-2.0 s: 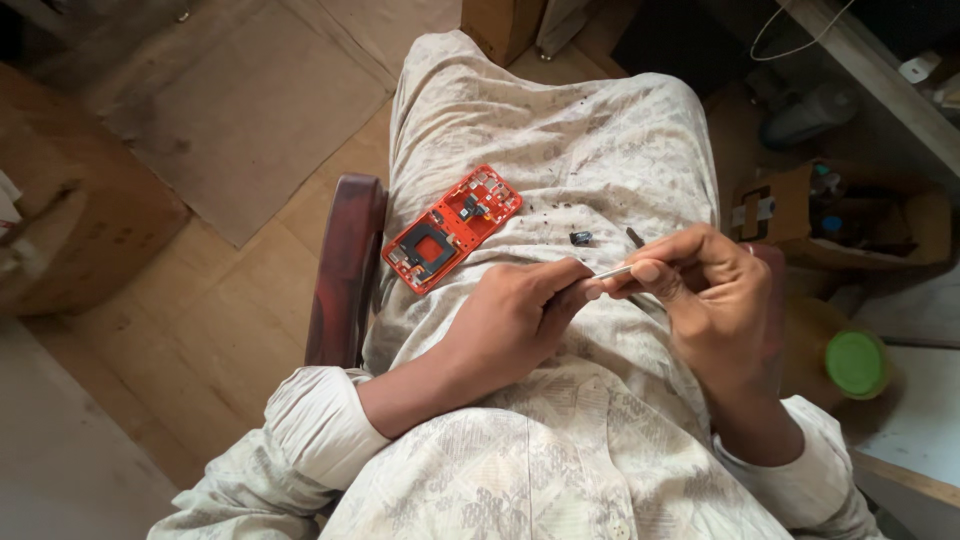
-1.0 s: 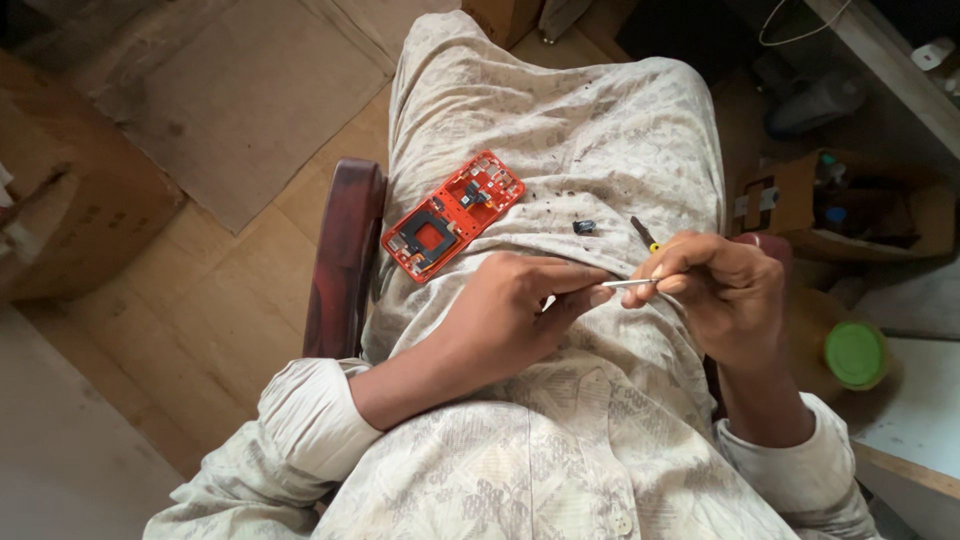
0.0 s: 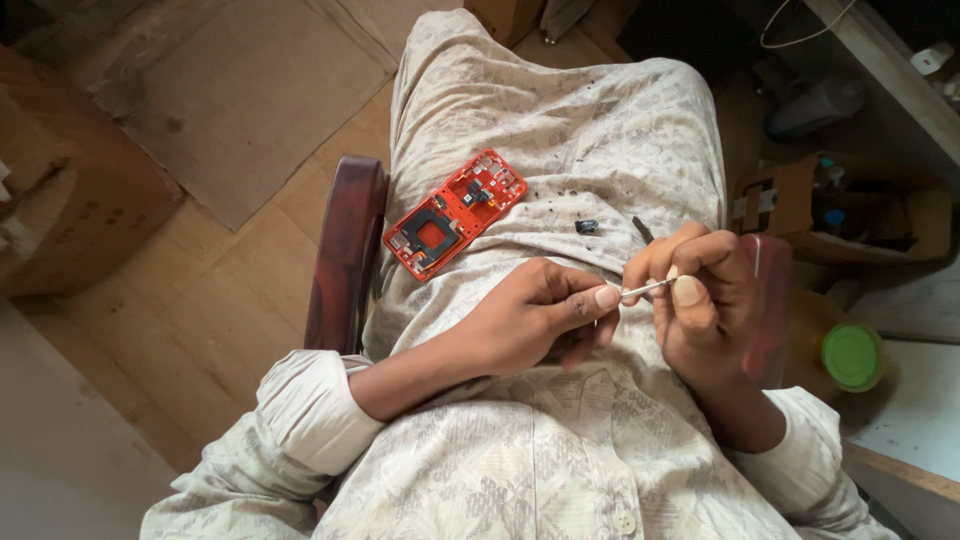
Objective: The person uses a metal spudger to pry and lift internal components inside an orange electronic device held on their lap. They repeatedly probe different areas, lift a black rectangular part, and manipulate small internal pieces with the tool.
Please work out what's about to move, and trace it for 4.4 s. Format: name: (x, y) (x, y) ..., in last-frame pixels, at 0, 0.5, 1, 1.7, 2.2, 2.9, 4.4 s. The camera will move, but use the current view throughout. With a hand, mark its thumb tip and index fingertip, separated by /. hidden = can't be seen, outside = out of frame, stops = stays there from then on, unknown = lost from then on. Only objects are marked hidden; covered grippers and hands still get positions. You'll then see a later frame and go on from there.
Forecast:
thin metal spudger: (636, 291) (649, 270) (617, 292) (630, 318) (636, 314) (607, 306) (673, 483)
left hand: (617, 294)/(601, 345) (631, 278)/(611, 328) (594, 311)/(599, 348) (605, 340)/(605, 359) (608, 348)/(606, 338) (585, 308)/(562, 355) (656, 511)/outside
right hand: (685, 280)/(678, 278) (668, 255)/(691, 261) (670, 257)/(680, 259) (676, 309)/(662, 308) (691, 310)/(680, 307) (696, 311)/(693, 320) (720, 466)/(705, 446)

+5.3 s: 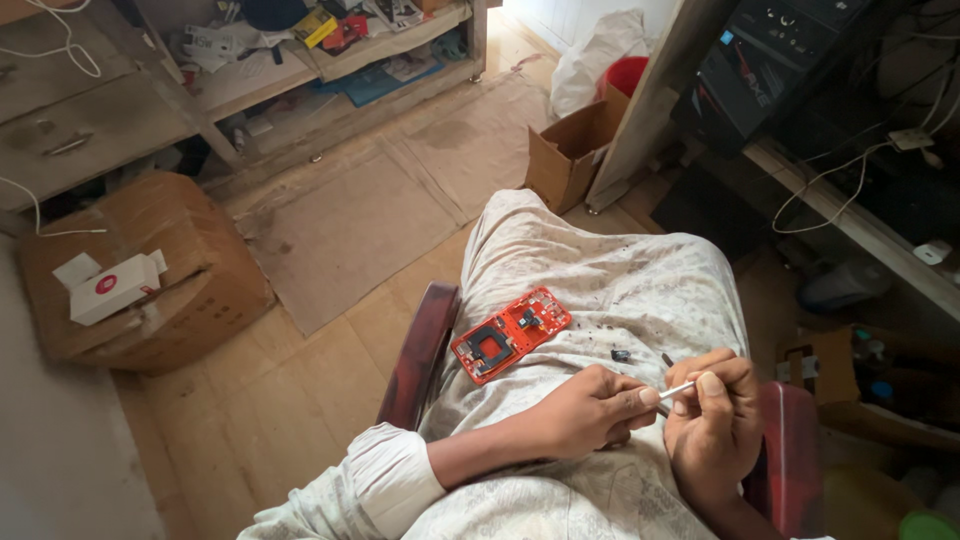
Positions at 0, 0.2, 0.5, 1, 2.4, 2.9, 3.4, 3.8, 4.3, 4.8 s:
orange foldable phone: (510, 334) (510, 334) (510, 334) (510, 334) (510, 334) (510, 334) (510, 334) (516, 321) (518, 327) (547, 282)
thin metal spudger: (670, 391) (675, 393) (660, 403) (620, 378) hidden hidden hidden hidden (604, 327) (630, 303)
left hand: (656, 393)/(630, 427) (659, 395)/(631, 426) (641, 405)/(613, 434) (603, 384)/(598, 428) (667, 488)/(678, 468) (606, 444)/(615, 424) (498, 415)/(510, 397) (512, 272)/(499, 253) (517, 276)/(501, 283) (509, 218)/(528, 223)
right hand: (708, 381)/(702, 389) (712, 379)/(709, 390) (699, 386)/(696, 400) (676, 379)/(662, 389) (644, 331)/(638, 334) (635, 324)/(636, 323) (629, 306)/(623, 316) (627, 308)/(624, 312) (598, 319)/(585, 317) (631, 298)/(626, 284)

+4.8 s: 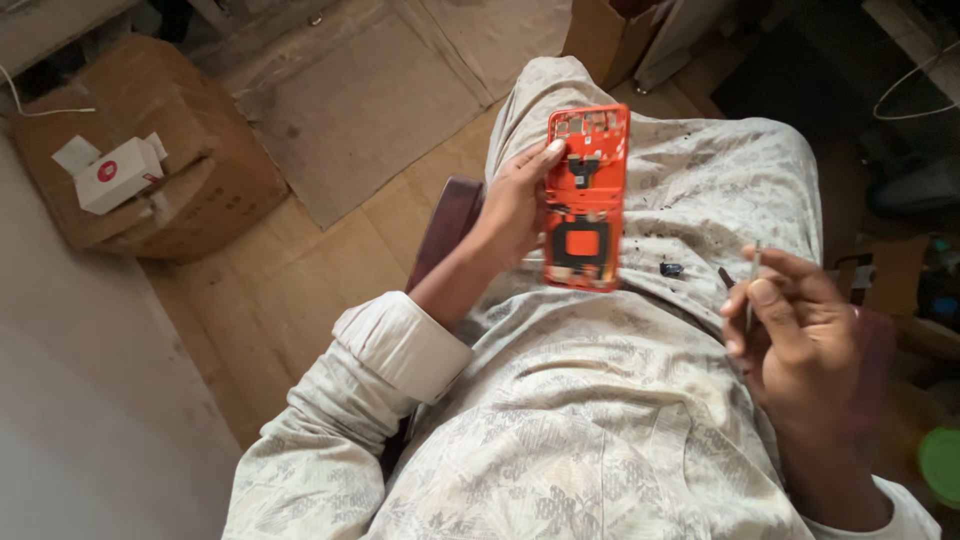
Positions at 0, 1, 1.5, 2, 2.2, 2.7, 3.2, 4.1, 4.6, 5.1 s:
orange foldable phone: (585, 198) (622, 265) (619, 275) (618, 273) (615, 272) (619, 273) (620, 275) (615, 299) stops
thin metal spudger: (753, 293) (653, 301) (645, 312) (645, 309) (638, 306) (645, 312) (648, 315) (640, 340) stops
left hand: (557, 139)/(586, 145) (530, 207)/(636, 218) (526, 232)/(633, 234) (535, 231)/(636, 227) (532, 230)/(633, 225) (534, 230)/(638, 224) (537, 231)/(640, 226) (527, 260)/(635, 256) stops
right hand: (759, 286)/(749, 259) (669, 328)/(665, 300) (661, 333)/(654, 308) (653, 332)/(650, 303) (663, 331)/(648, 299) (657, 334)/(658, 313) (657, 335)/(657, 307) (662, 363)/(652, 341) (666, 360)/(658, 338) (660, 352)/(654, 333)

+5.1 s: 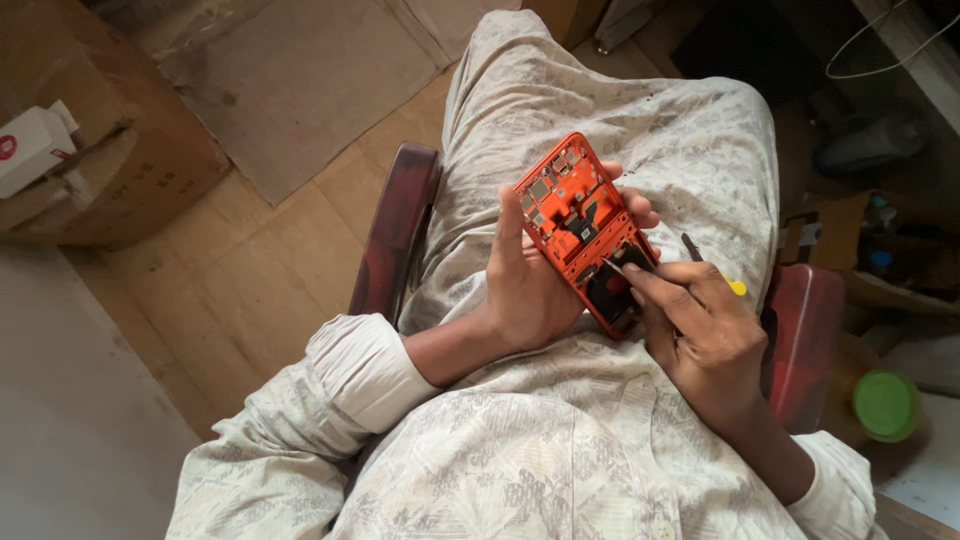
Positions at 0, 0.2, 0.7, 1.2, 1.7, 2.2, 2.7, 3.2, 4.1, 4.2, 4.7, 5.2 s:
orange foldable phone: (590, 235) (589, 236) (585, 233) (586, 236) (591, 229) (600, 223) (602, 214) (597, 211) (600, 207) (601, 208) (607, 200) (595, 189)
thin metal spudger: (618, 270) (619, 272) (616, 270) (621, 281) (626, 274) (635, 269) (634, 255) (627, 256) (622, 249) (623, 250) (631, 244) (624, 242)
left hand: (493, 189)/(610, 177) (492, 189)/(610, 178) (491, 184)/(607, 175) (491, 190)/(611, 177) (496, 178)/(609, 177) (505, 174)/(623, 165) (508, 165)/(626, 156) (502, 158)/(621, 155) (507, 144)/(619, 148) (508, 148)/(619, 150) (512, 139)/(628, 140) (500, 136)/(619, 136)
right hand: (638, 289)/(633, 269) (640, 292)/(632, 267) (642, 302)/(628, 261) (625, 303)/(636, 281) (630, 297)/(636, 263) (639, 293)/(650, 266) (650, 282)/(653, 251) (642, 278)/(642, 255) (641, 280)/(633, 247) (645, 287)/(634, 249) (652, 274)/(645, 237) (639, 270)/(646, 230)

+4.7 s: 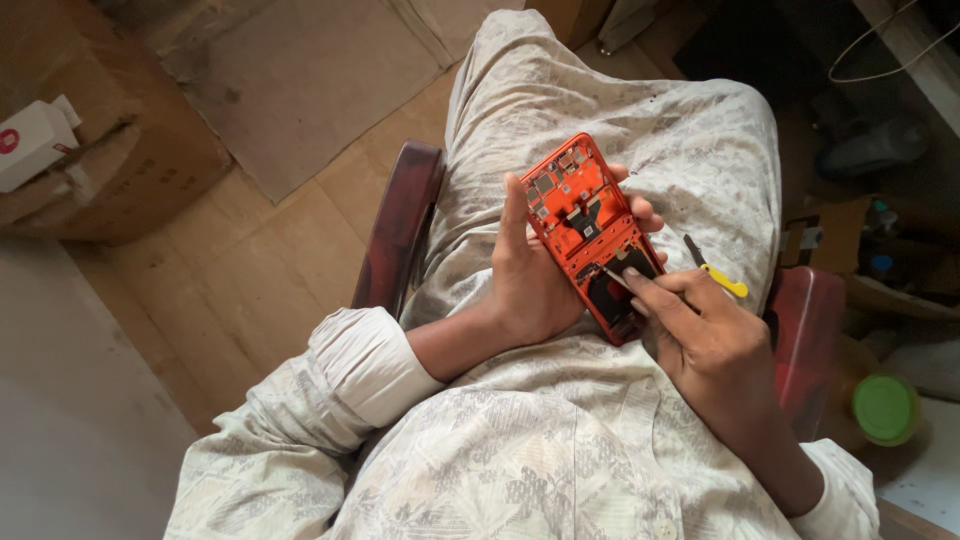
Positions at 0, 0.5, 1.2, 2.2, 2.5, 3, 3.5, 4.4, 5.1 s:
orange foldable phone: (594, 237) (583, 228) (576, 227) (572, 209) (572, 210) (593, 199) (636, 214) (612, 207) (585, 171)
thin metal spudger: (618, 279) (612, 276) (618, 289) (661, 282) (681, 245) (717, 224) (729, 202) (695, 193) (668, 176)
left hand: (501, 175)/(616, 179) (489, 174)/(607, 175) (482, 172)/(602, 171) (477, 155)/(593, 145) (468, 140)/(586, 133) (506, 123)/(566, 134) (563, 167)/(583, 122) (552, 192)/(611, 149) (528, 128)/(621, 146)
right hand: (639, 308)/(632, 273) (626, 303)/(633, 266) (610, 304)/(628, 282) (669, 272)/(683, 243) (642, 263)/(636, 242) (680, 246)/(668, 229) (722, 216)/(680, 218) (678, 223)/(660, 204) (611, 200)/(632, 173)

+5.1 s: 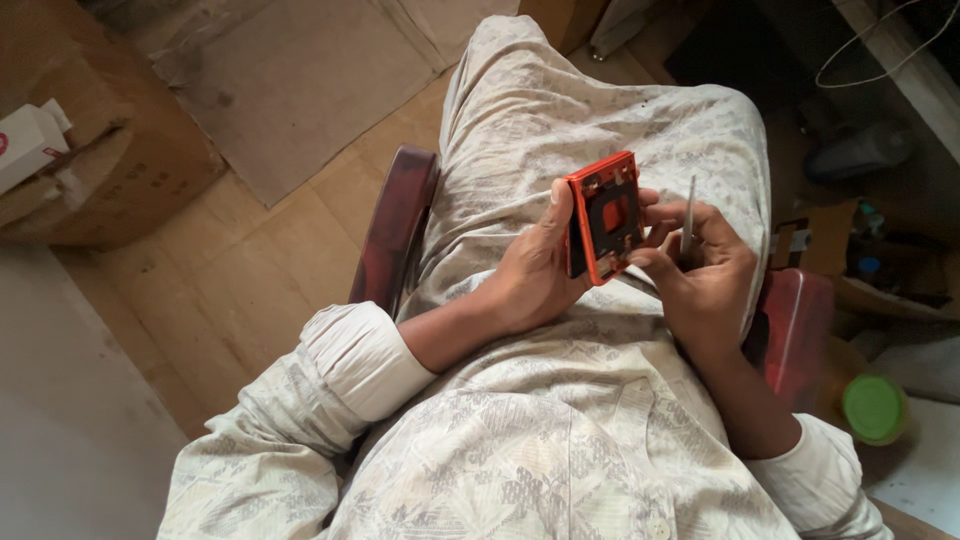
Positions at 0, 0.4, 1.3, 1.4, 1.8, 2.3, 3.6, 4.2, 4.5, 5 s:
orange foldable phone: (606, 218) (598, 215) (580, 259) (581, 260) (573, 262) (573, 270) (606, 278) (620, 272) (625, 267) (625, 264)
thin metal spudger: (689, 222) (682, 221) (625, 261) (609, 255) (585, 253) (577, 267) (625, 284) (662, 264) (633, 256) (625, 258)
left hand: (552, 179)/(642, 194) (536, 182)/(636, 168) (525, 175)/(631, 207) (529, 185)/(624, 207) (524, 215)/(596, 205) (526, 226)/(595, 206) (568, 238)/(630, 211) (576, 230)/(638, 201) (586, 225)/(649, 190) (590, 227)/(646, 191)
right hand: (632, 245)/(652, 217) (683, 240)/(672, 216) (645, 282)/(648, 267) (631, 274)/(630, 258) (615, 274)/(608, 257) (604, 288)/(594, 268) (629, 301)/(631, 273) (669, 283)/(672, 246) (662, 286)/(654, 262) (651, 286)/(640, 264)

